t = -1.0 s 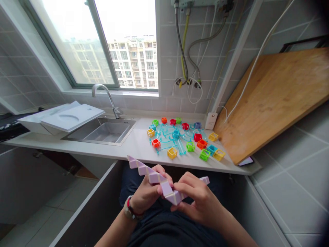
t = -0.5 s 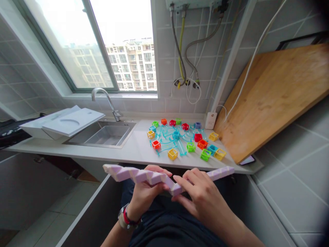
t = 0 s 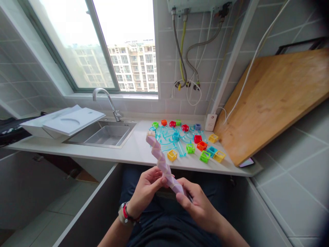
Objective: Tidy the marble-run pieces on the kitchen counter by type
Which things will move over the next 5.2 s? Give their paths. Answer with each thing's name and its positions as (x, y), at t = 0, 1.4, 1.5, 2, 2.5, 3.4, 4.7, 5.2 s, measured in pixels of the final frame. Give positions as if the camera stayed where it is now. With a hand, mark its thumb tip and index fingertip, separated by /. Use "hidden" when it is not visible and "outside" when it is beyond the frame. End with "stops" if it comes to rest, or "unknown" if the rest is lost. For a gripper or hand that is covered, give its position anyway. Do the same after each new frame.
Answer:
lilac twist snake puzzle: (172, 181) (175, 171) (177, 167) (176, 174) (174, 171) (175, 172) (180, 176) (180, 174)
left hand: (168, 179)/(170, 174) (173, 178)/(177, 172) (174, 181)/(176, 172) (173, 184)/(177, 179) (170, 176)/(175, 184) (171, 178)/(179, 185) (172, 184)/(175, 187) (173, 184)/(177, 187)
right hand: (178, 194)/(171, 193) (173, 178)/(172, 174) (174, 176)/(172, 175) (182, 172)/(176, 174) (174, 174)/(173, 175) (178, 172)/(175, 166) (177, 181)/(177, 172) (180, 176)/(180, 169)

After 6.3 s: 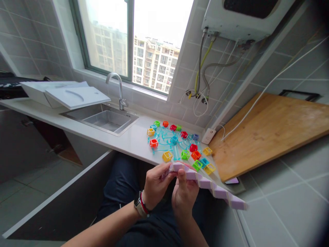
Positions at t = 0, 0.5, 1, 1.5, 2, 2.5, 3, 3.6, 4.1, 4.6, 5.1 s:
left hand: (176, 173)/(177, 167) (176, 175)/(178, 166) (177, 176)/(180, 172) (174, 178)/(178, 181) (171, 179)/(174, 183) (176, 174)/(171, 175) (176, 177)/(175, 178) (177, 175)/(177, 180) (176, 175)/(175, 191) (172, 169)/(173, 191) (173, 174)/(177, 187)
right hand: (180, 169)/(183, 166) (181, 169)/(183, 165) (185, 168)/(186, 163) (183, 171)/(183, 169) (182, 173)/(182, 169) (176, 173)/(180, 169) (180, 170)/(183, 166) (182, 168)/(185, 165) (183, 173)/(187, 168) (177, 177)/(182, 174) (177, 173)/(179, 165)

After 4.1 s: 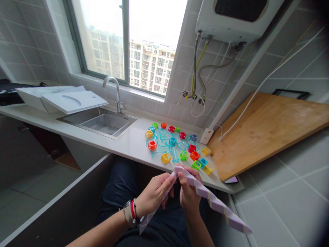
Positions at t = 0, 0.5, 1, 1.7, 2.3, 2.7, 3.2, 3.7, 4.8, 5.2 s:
lilac twist snake puzzle: (179, 171) (176, 175) (179, 172) (183, 178) (177, 182) (182, 177) (184, 177) (180, 176) (167, 172) (173, 157)
left hand: (174, 176)/(174, 192) (170, 171)/(172, 193) (171, 176)/(176, 188) (180, 182)/(177, 195) (180, 186)/(182, 184) (181, 186)/(183, 186) (178, 183)/(182, 197) (176, 180)/(181, 187) (162, 174)/(167, 171) (171, 160)/(168, 160)
right hand: (181, 174)/(185, 169) (176, 179)/(180, 175) (176, 175)/(177, 166) (178, 185)/(181, 171) (182, 186)/(179, 171) (193, 179)/(184, 169) (200, 178)/(184, 172) (191, 182)/(181, 169) (170, 174)/(166, 175) (173, 159)/(168, 163)

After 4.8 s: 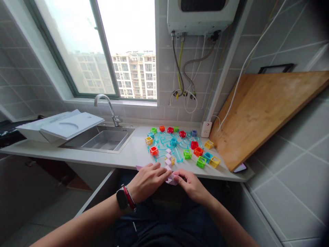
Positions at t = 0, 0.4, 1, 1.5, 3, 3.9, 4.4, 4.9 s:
lilac twist snake puzzle: (170, 176) (173, 160) (178, 150) (175, 161) (182, 166) (173, 166) (181, 165) (183, 164)
left hand: (166, 180)/(170, 175) (171, 164)/(168, 164) (172, 161)/(172, 154) (170, 175)/(171, 171) (174, 182)/(174, 181) (171, 180)/(171, 176) (171, 179)/(175, 175) (173, 179)/(174, 177)
right hand: (174, 177)/(170, 179) (173, 162)/(170, 166) (178, 158)/(178, 152) (178, 170)/(181, 164) (184, 168)/(176, 167) (174, 176)/(173, 166) (177, 173)/(174, 169) (181, 172)/(176, 168)

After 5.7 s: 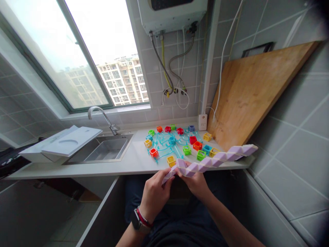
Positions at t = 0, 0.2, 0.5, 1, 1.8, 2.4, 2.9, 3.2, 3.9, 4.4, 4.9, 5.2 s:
lilac twist snake puzzle: (185, 169) (186, 168) (188, 167) (184, 162) (190, 172) (191, 169) (191, 171) (191, 170) (187, 173) (186, 175) (184, 183) (184, 185)
left hand: (172, 178)/(174, 171) (172, 178)/(173, 174) (171, 178)/(174, 180) (172, 176)/(172, 171) (173, 181)/(173, 174) (171, 179)/(172, 173) (170, 178)/(171, 172) (169, 177)/(170, 171) (169, 180)/(164, 167) (169, 182)/(168, 173) (168, 180)/(169, 174) (168, 181)/(170, 181)
right hand: (177, 170)/(176, 166) (178, 169)/(176, 166) (180, 170)/(176, 166) (175, 171)/(174, 167) (179, 179)/(178, 166) (178, 172)/(178, 171) (175, 174)/(176, 172) (176, 171)/(177, 173) (173, 173)/(175, 171) (172, 173)/(175, 172) unknown

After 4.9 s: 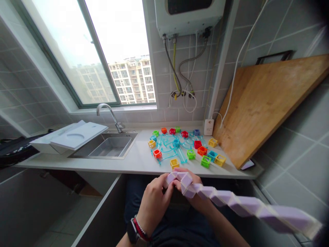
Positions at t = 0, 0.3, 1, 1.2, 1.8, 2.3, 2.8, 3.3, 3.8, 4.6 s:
lilac twist snake puzzle: (189, 188) (188, 190) (185, 190) (185, 191) (184, 188) (172, 191) (175, 181) (174, 182) (175, 189) (180, 170)
left hand: (173, 184)/(174, 177) (172, 184)/(174, 185) (173, 180)/(173, 172) (172, 179)/(172, 172) (171, 179)/(171, 171) (169, 173)/(167, 179) (170, 169)/(172, 166) (173, 174)/(172, 170) (172, 182)/(174, 179) (169, 194)/(172, 189)

